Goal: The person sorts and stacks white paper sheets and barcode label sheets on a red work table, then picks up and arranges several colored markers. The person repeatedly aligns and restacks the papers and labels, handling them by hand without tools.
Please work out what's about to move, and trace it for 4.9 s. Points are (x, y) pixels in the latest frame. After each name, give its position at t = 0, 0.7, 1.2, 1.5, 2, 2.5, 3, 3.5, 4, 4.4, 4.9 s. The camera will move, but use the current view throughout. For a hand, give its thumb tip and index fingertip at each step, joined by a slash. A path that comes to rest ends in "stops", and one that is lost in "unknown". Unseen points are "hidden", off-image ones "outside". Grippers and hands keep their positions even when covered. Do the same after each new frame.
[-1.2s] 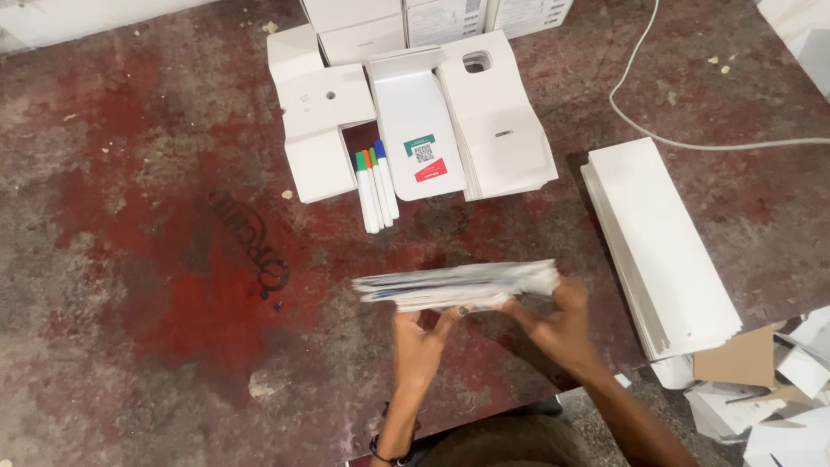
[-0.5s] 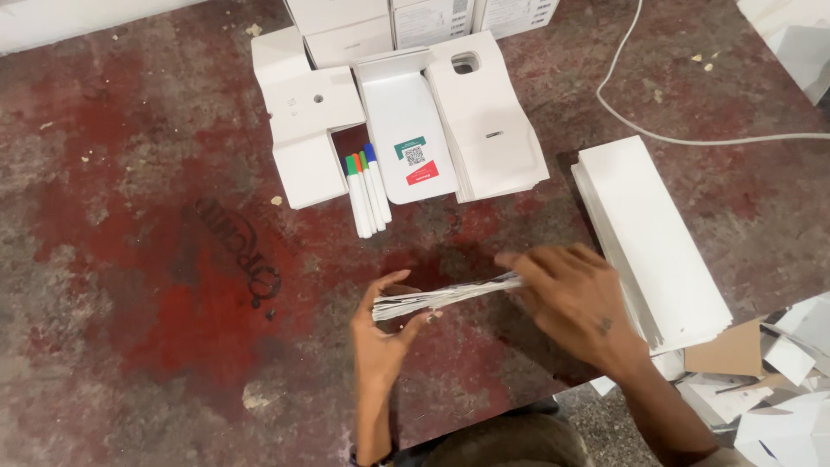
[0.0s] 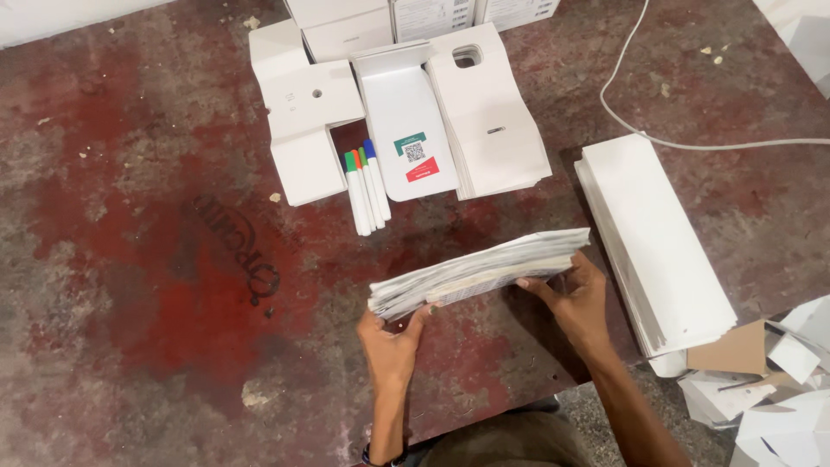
stack of white papers and barcode label sheets: (477, 272) (489, 269) (496, 228) (518, 166) (582, 58) (572, 81) (564, 94) stops
stack of white die-cut cardboard inserts: (488, 115) (488, 115) (488, 115) (488, 115) (488, 115) (488, 115) (488, 115) (509, 119) (494, 128) (466, 175) (351, 301)
left hand: (428, 306)/(409, 291) (423, 315)/(408, 284) (465, 254)/(442, 212) (487, 182)/(458, 135) (561, 123)/(556, 109) (574, 201)/(582, 160) (493, 205)/(524, 158) (511, 226)/(476, 172) (500, 227)/(472, 182) (422, 283)/(380, 230) (369, 331)/(291, 285)
right hand: (521, 281)/(534, 253) (531, 301)/(538, 275) (575, 288)/(570, 241) (553, 235)/(585, 138) (594, 94)/(641, 21) (590, 115)/(606, 58) (571, 115)/(602, 75) (530, 166)/(536, 147) (519, 148)/(524, 143) (576, 236)/(575, 212) (499, 300)/(491, 255)

